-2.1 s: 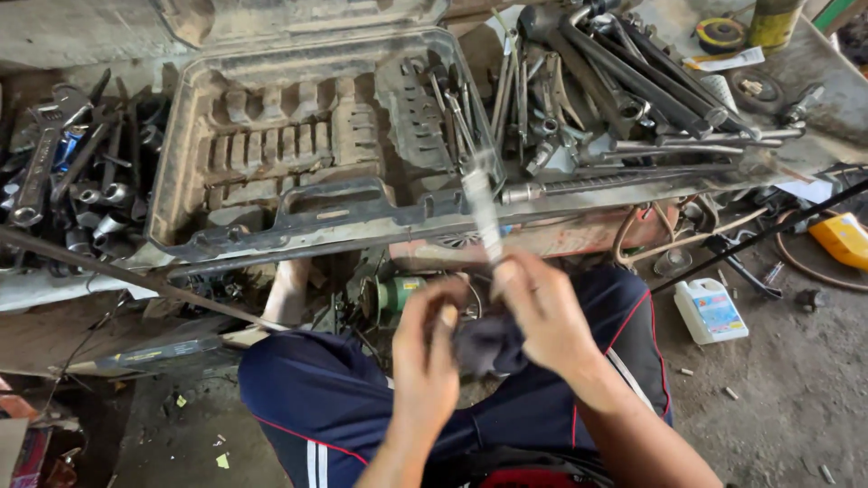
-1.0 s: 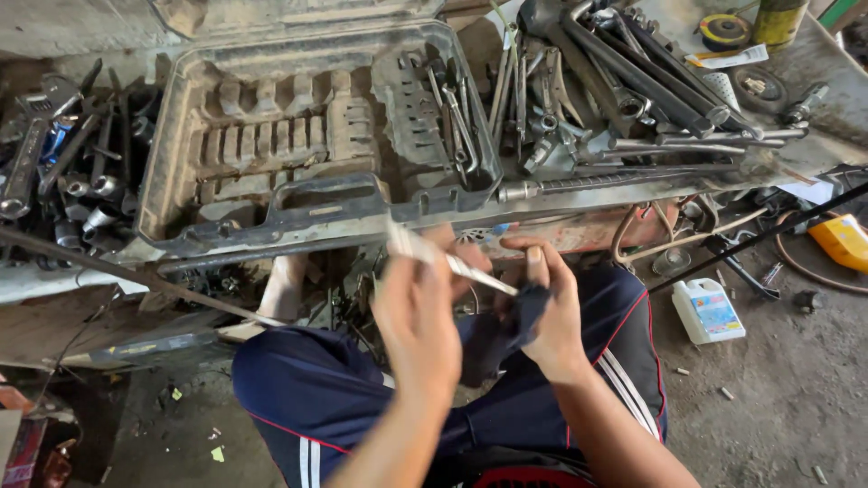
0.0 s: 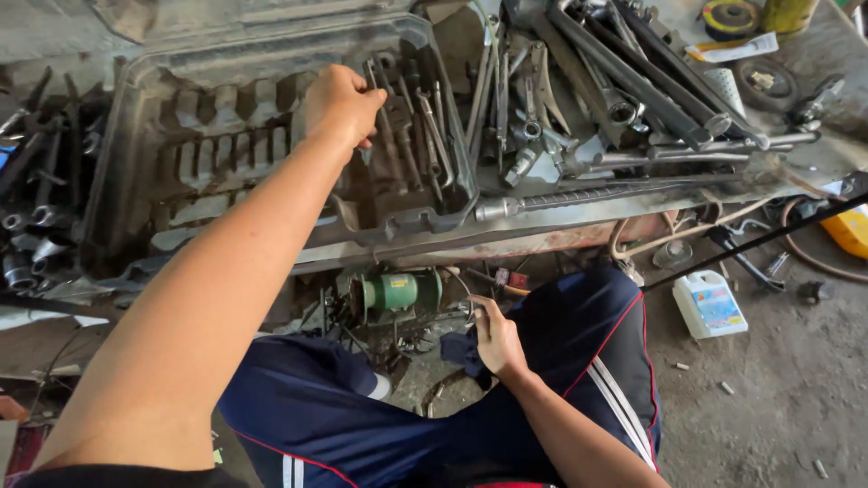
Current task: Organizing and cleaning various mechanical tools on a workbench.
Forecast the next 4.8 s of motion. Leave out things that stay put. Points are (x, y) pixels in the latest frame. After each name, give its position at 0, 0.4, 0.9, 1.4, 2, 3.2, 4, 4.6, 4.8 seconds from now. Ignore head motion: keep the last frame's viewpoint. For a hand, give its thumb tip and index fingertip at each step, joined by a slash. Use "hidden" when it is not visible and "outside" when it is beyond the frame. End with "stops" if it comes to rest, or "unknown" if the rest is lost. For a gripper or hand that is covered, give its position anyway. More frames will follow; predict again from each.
dark blue rag: (462, 350) (464, 352) (466, 345) (522, 341) (513, 297) (462, 367) (506, 337) (500, 333) (511, 330)
small slim metal tool: hidden hidden hidden (521, 208) (495, 330) (433, 301) (374, 90) hidden hidden
left hand: (379, 95)/(370, 106) (415, 66)/(399, 53) (485, 107)/(484, 116) (522, 234)/(518, 246) (483, 346)/(494, 365) (430, 302)/(460, 294) (374, 111)/(370, 82) (519, 119)/(489, 115) (494, 95)/(484, 118)
right hand: (479, 320)/(473, 298) (481, 315)/(473, 303) (485, 309)/(478, 308) (556, 288)/(517, 283) (518, 275)/(534, 205) (444, 339)/(453, 371) (506, 301)/(486, 308) (497, 304)/(490, 313) (507, 298)/(492, 304)

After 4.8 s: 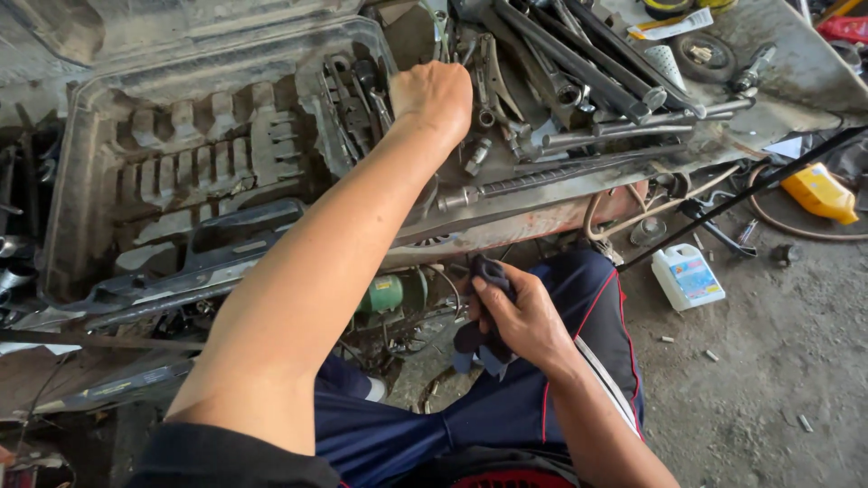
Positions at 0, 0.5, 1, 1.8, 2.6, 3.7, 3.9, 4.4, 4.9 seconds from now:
dark blue rag: (486, 314) (498, 314) (483, 257) (434, 298) (462, 338) (505, 313) (520, 239) (437, 325) (441, 346)
short flat metal bar: hidden (469, 69) (479, 273) (397, 250) (315, 162) (314, 170) stops
long thin flexible metal blade: (433, 81) (433, 81) (433, 81) (433, 81) (433, 81) (460, 67) (521, 124) (432, 159) (295, 231)
left hand: (450, 88)/(443, 112) (451, 112)/(437, 137) (459, 316)/(472, 322) (370, 293)/(395, 281) (301, 112)/(307, 117) (458, 68)/(451, 84) (490, 229)/(487, 240) (404, 328)/(419, 341) (301, 288)/(343, 295)
right hand: (479, 284)/(465, 292) (507, 261)/(493, 272) (506, 203)/(485, 220) (424, 293)/(417, 314) (455, 316)/(454, 337) (518, 273)/(495, 276) (545, 202)/(512, 169) (432, 275)/(421, 303) (433, 307)/(423, 337)

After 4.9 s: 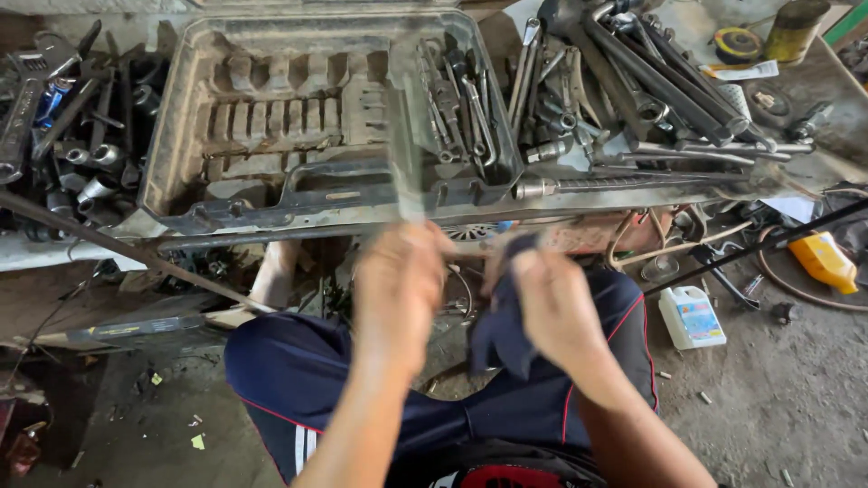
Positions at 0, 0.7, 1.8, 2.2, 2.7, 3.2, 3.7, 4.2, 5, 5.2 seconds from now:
dark blue rag: (503, 312) (626, 218) (558, 291) (562, 297) (562, 295) (587, 242) (512, 296) (496, 304) (499, 303) (506, 299)
long thin flexible metal blade: (406, 176) (450, 246) (404, 98) stops
chrome socket: (545, 152) (545, 152) (545, 152) hidden hidden hidden (501, 272) (480, 284) (480, 285) (486, 279)
left hand: (401, 229)/(431, 244) (462, 307)/(478, 317) (533, 143)/(524, 145) (543, 139)/(539, 146) (564, 141)/(576, 146) (560, 260)/(569, 250) (507, 287)/(510, 283) (487, 286)/(486, 223) (479, 288)/(508, 269) (513, 293)/(503, 254)
right hand: (502, 274)/(485, 302) (699, 161)/(677, 158) (576, 250)/(560, 237) (584, 253)/(569, 248) (582, 245)/(562, 237) (572, 254)/(567, 244) (500, 243)/(495, 289) (496, 255)/(500, 251) (476, 314)/(470, 310) (497, 263)/(490, 285)

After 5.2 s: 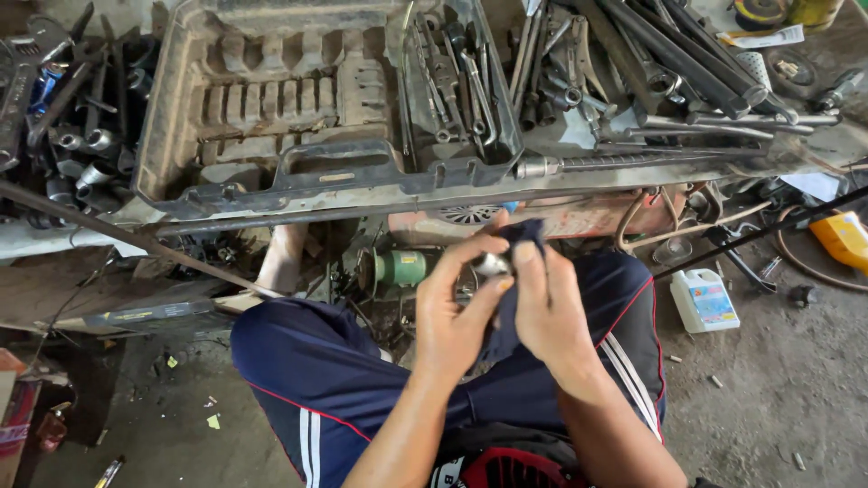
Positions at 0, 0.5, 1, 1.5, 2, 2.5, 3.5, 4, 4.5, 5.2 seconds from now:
dark blue rag: (513, 285) (567, 258) (494, 304) (493, 301) (493, 301) (492, 303) (545, 237) (529, 229) (494, 299) (501, 306)
chrome socket: (491, 264) (457, 160) outside hidden hidden hidden hidden hidden hidden hidden
thin dark metal file: (519, 60) (519, 60) (519, 60) (519, 60) hidden hidden (535, 248) (542, 212) (485, 235) (372, 59)
left hand: (519, 279)/(508, 239) (479, 168)/(473, 158) outside (512, 18)/(494, 22) (523, 83)/(510, 81) (519, 83)/(511, 74) (517, 282)/(514, 276) (509, 286)/(508, 272) (491, 232)/(524, 228) (363, 41)/(371, 29)
right hand: (503, 248)/(496, 271) (612, 218)/(566, 252) (491, 293)/(492, 293) (494, 285)/(487, 292) (494, 288)/(488, 291) (492, 286)/(487, 291) (582, 185)/(554, 214) (548, 210)/(520, 234) (491, 261)/(481, 312) (530, 265)/(510, 277)

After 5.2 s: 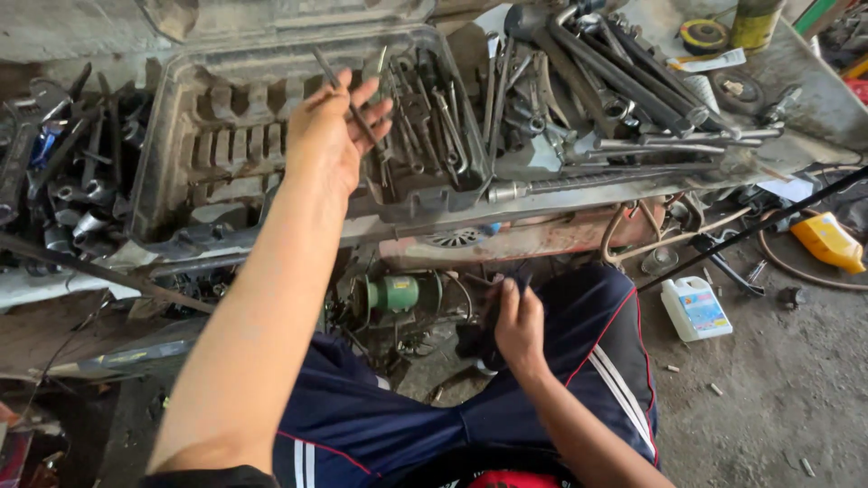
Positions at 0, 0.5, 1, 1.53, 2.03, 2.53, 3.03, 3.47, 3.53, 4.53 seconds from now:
dark blue rag: (486, 325) (492, 332) (493, 331) (491, 342) (532, 234) (501, 271) (514, 273) (503, 288) (491, 298) (479, 326)
L-shaped steel wrench: (499, 98) (499, 98) (512, 70) (530, 34) (535, 203) (481, 282) (495, 293) (505, 177) (466, 179) (347, 111)
left hand: (338, 87)/(346, 75) (407, 98)/(404, 82) (489, 125)/(482, 117) (513, 70)/(495, 80) (491, 290)/(490, 286) (459, 320)/(472, 343) (463, 328)/(485, 367) (435, 322)/(463, 286) (433, 318)/(448, 279) (309, 57)/(359, 59)
right hand: (511, 284)/(493, 297) (509, 294)/(499, 309) (496, 303)/(486, 320) (508, 299)/(492, 314) (517, 269)/(514, 220) (519, 230)/(487, 258) (519, 236)/(503, 260) (483, 289)/(469, 310) (480, 293)/(470, 310) (464, 314)/(465, 316)

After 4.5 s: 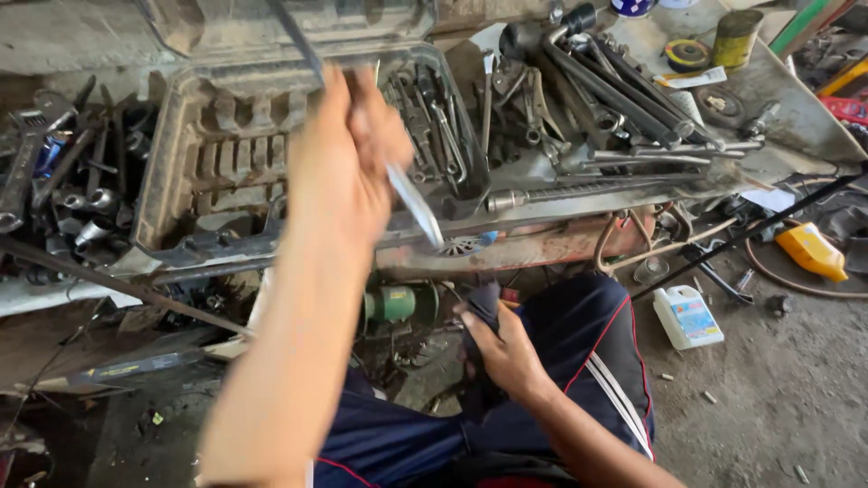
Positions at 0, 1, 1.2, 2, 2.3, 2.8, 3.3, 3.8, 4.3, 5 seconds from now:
dark blue rag: (480, 332) (492, 337) (493, 334) (494, 333) (493, 336) (595, 258) (555, 255) (487, 287) (526, 274) (477, 336)
L-shaped steel wrench: (359, 122) (408, 125) (433, 114) (436, 119) stops
long chrome combination wrench: (487, 108) (487, 108) (487, 108) (487, 108) (499, 85) (516, 192) (512, 290) (492, 267) (539, 219) (402, 229)
left hand: (319, 71)/(368, 73) (403, 99)/(394, 116) (425, 98)/(414, 105) (472, 121)/(468, 119) (491, 104)/(472, 119) (479, 250)/(501, 265) (469, 349)/(475, 345) (476, 340)/(486, 327) (486, 339)/(507, 326) (338, 198)/(383, 203)
right hand: (465, 320)/(466, 322) (484, 336)/(481, 337) (485, 335)/(481, 337) (487, 331)/(482, 333) (485, 333)/(481, 334) (614, 238)/(611, 216) (531, 192)/(513, 199) (494, 244)/(500, 233) (539, 217)/(525, 222) (460, 308)/(457, 287)

